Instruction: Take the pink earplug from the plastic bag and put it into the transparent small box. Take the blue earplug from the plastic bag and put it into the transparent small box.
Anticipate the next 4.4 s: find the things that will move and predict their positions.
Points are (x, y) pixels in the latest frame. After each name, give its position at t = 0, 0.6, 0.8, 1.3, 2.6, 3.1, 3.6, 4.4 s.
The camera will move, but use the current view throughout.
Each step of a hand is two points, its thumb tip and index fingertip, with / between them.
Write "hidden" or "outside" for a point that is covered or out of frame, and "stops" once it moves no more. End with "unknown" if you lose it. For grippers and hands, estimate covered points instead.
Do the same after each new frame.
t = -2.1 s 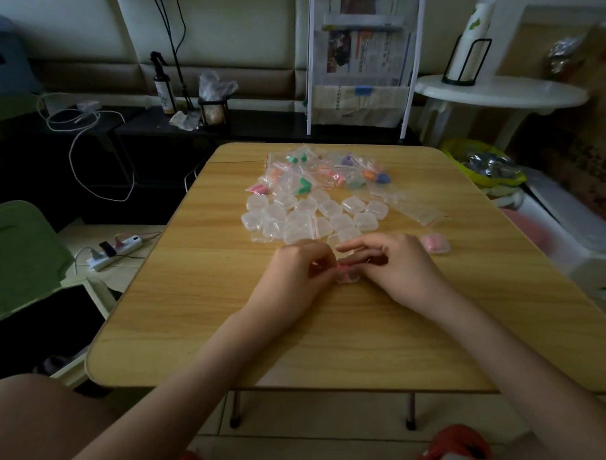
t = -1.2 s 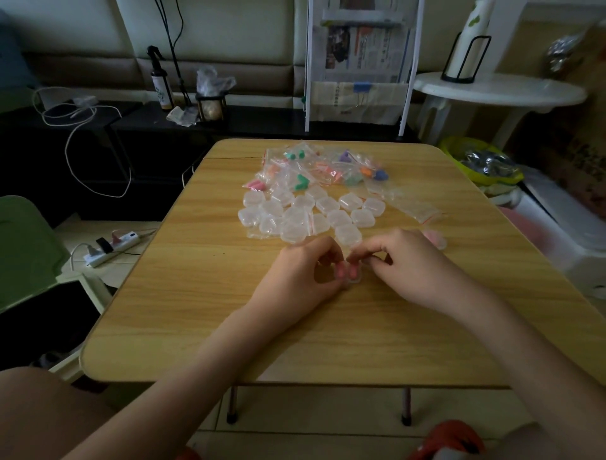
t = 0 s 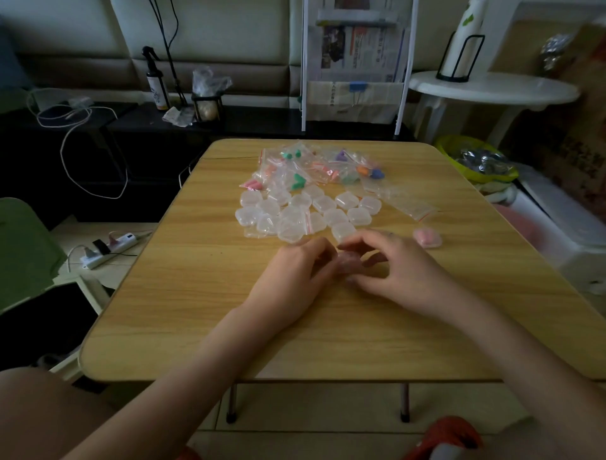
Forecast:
small clear plastic box: (348, 263) (410, 244) (419, 259) (423, 274) (437, 280) stops
pair of pink earplugs: (348, 264) (410, 244) (419, 259) (423, 274) (436, 280) stops
clear zip bag: (282, 223) (282, 223) (304, 224) (299, 230) (458, 213) (435, 218) stops
clear zip bag: (375, 180) (375, 180) (375, 180) (375, 180) (375, 180) (369, 167) (362, 164) (328, 243)
pair of blue earplugs: (377, 174) (377, 174) (377, 174) (377, 174) (377, 174) (379, 172) (336, 174) (328, 273)
left hand: (344, 260)/(335, 257) (332, 247)/(325, 231) (303, 238)/(296, 196) (298, 237)/(296, 220) (378, 228)/(368, 197) (373, 219)/(361, 200) (355, 197)/(360, 188) (325, 214)/(327, 243)
right hand: (345, 279)/(335, 248) (402, 250)/(405, 238) (407, 264)/(407, 255) (393, 265)/(382, 248) (412, 194)/(412, 217) (393, 163)/(388, 166) (386, 178)/(391, 181) (327, 216)/(337, 244)

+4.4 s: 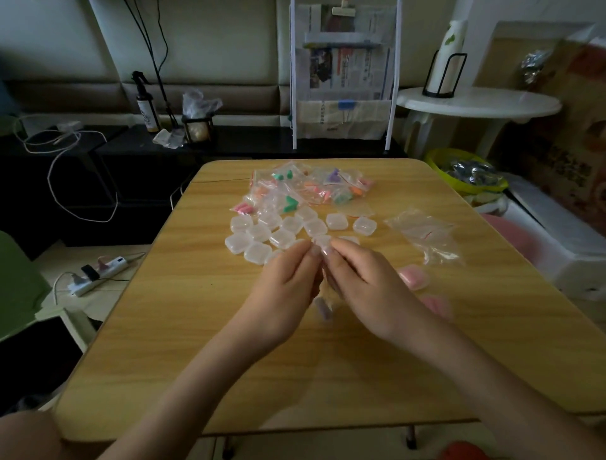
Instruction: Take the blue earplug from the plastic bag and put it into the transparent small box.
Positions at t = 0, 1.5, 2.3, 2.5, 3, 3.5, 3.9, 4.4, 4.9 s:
clear zip bag: (322, 275) (311, 267) (325, 241) (324, 246) (324, 260) (324, 266) (320, 259) (307, 251) (289, 241)
pair of blue earplugs: (323, 307) (316, 279) (297, 227) (297, 233) (306, 251) (319, 251) (324, 249) (322, 251) (371, 238)
left hand: (317, 244)/(320, 275) (305, 244)/(298, 274) (283, 238)/(288, 239) (282, 239)/(289, 239) (295, 245)/(293, 245) (308, 253)/(298, 249) (293, 247)/(280, 245) (280, 250)/(274, 239) (257, 250)/(265, 235)
right hand: (320, 246)/(331, 277) (320, 261)/(319, 253) (331, 254)/(310, 211) (329, 254)/(305, 219) (307, 264)/(300, 224) (308, 263)/(295, 245) (315, 260)/(305, 240) (316, 258)/(309, 242) (376, 258)/(364, 252)

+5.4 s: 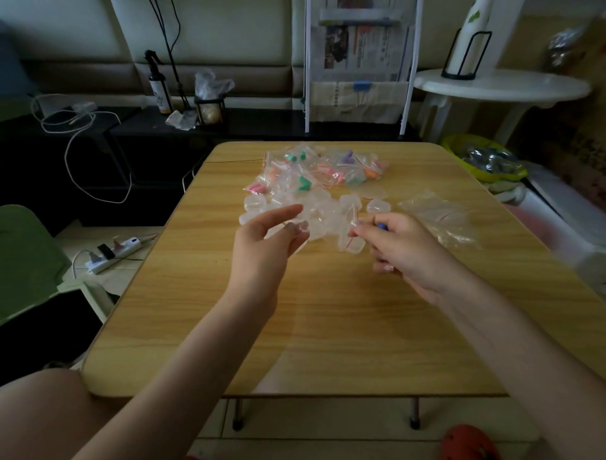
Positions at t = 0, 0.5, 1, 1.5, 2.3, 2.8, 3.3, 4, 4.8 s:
clear zip bag: (328, 218) (347, 214) (425, 208) (435, 213) stops
pair of blue earplugs: (382, 227) (410, 215) (475, 211) hidden hidden hidden (393, 242) (382, 249) (382, 249)
small clear plastic box: (351, 242) (351, 242) (350, 240) (348, 239) (354, 247) (353, 249) (350, 244) (347, 253) (339, 240)
left hand: (295, 226)/(300, 207) (300, 219)/(313, 201) (369, 254)/(373, 216) (358, 248)/(352, 217) (363, 269)/(356, 228) (361, 268)/(357, 236) (341, 235)/(359, 243) (347, 244)/(358, 245) (336, 240)/(340, 236)
right hand: (352, 218)/(346, 234) (376, 207)/(375, 212) (445, 202)/(468, 225) (404, 193)/(387, 202) (348, 234)/(358, 258) (352, 238)/(362, 265) (344, 259)/(337, 224) (336, 269)/(347, 238) (336, 241)/(333, 229)

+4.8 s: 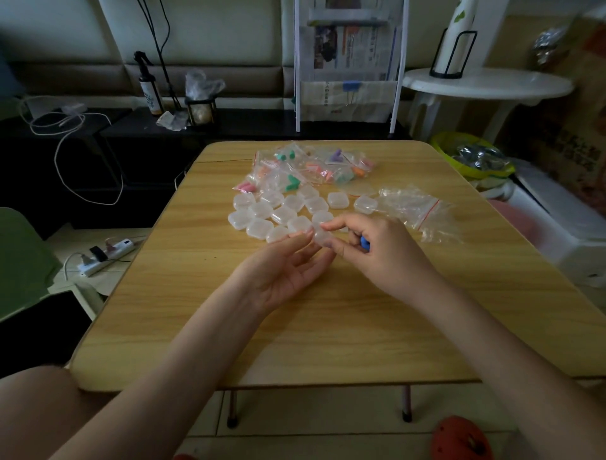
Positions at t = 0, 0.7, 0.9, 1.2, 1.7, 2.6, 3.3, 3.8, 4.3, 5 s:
pair of blue earplugs: (365, 243) (373, 223) (357, 216) (341, 225) (340, 225) (331, 232) (325, 236) (328, 238) (343, 244) (382, 271)
small clear plastic box: (324, 235) (321, 227) (318, 225) (329, 227) (333, 224) (331, 226) (327, 234) (326, 237) (342, 244) (383, 271)
left hand: (320, 235)/(325, 231) (316, 238)/(323, 233) (311, 234)/(316, 233) (323, 232)/(331, 231) (330, 235)/(337, 225) (319, 235)/(331, 227) (320, 229)/(333, 234) (321, 238)/(330, 240) (334, 249)/(330, 248) (289, 236)/(289, 205)
right hand: (321, 236)/(318, 224) (368, 215)/(343, 205) (352, 217)/(347, 199) (330, 227)/(331, 215) (324, 226)/(328, 219) (337, 215)/(342, 217) (334, 226)/(330, 242) (318, 257)/(314, 220) (336, 256)/(318, 235) (369, 284)/(358, 260)

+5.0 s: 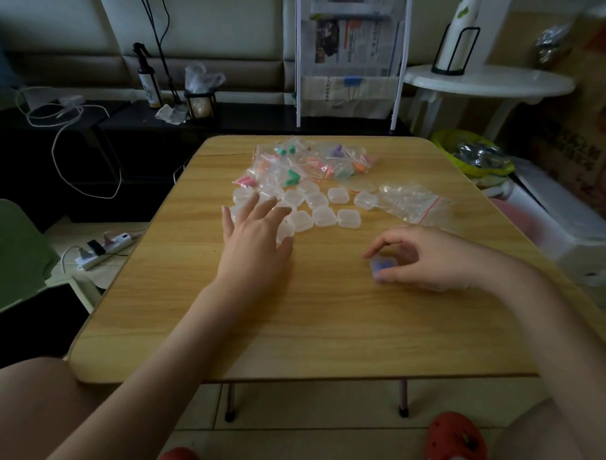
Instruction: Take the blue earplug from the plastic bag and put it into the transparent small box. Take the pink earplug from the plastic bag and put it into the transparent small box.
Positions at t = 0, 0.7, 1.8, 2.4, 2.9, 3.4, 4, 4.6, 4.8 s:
clear zip bag: (325, 168) (325, 168) (339, 143) (325, 188) (322, 215) (329, 236) (337, 215) (347, 195) (344, 200)
pair of pink earplugs: (327, 170) (327, 170) (325, 150) (323, 208) (299, 231) (316, 221) (322, 211) (334, 194) (342, 220)
left hand: (289, 231)/(289, 200) (302, 233)/(302, 214) (312, 214)/(301, 189) (309, 197)/(315, 198) (304, 203)/(311, 208) (339, 223)/(328, 211) (306, 224)/(296, 207) (273, 195)/(271, 189) (337, 202)/(335, 198)
right hand: (369, 279)/(359, 255) (410, 190)/(404, 202) (361, 147)/(355, 142) (339, 209)/(333, 206) (351, 186)/(336, 184) (346, 206)/(341, 209) (364, 196)/(355, 185) (371, 184)/(368, 182) (352, 193)/(348, 183)

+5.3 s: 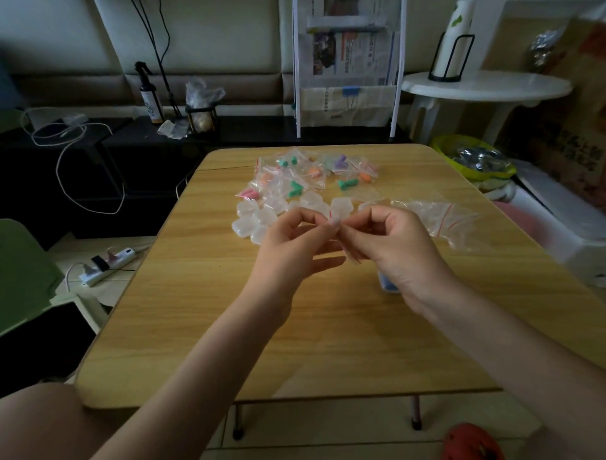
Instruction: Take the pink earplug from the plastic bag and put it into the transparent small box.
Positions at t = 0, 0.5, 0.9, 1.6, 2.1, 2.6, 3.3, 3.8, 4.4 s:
clear zip bag: (343, 237) (339, 242) (342, 243) (344, 246) (350, 234) (350, 216) (346, 224) (346, 224) (338, 224)
pair of pink earplugs: (351, 252) (341, 260) (344, 272) (347, 261) (334, 235) (322, 211) (333, 229) (334, 227) (325, 230)
left hand: (339, 223)/(334, 228) (326, 217)/(332, 228) (342, 216)/(346, 243) (329, 230)/(326, 258) (353, 230)/(341, 250) (305, 215)/(311, 215) (313, 219)/(304, 217) (314, 220)/(304, 216) (313, 222)/(308, 213)
right hand: (332, 226)/(336, 231) (333, 224)/(332, 234) (336, 215)/(331, 244) (347, 219)/(358, 239) (337, 244)/(331, 262) (333, 227)/(320, 187) (324, 235)/(320, 214) (328, 232)/(331, 225) (329, 238)/(329, 224)

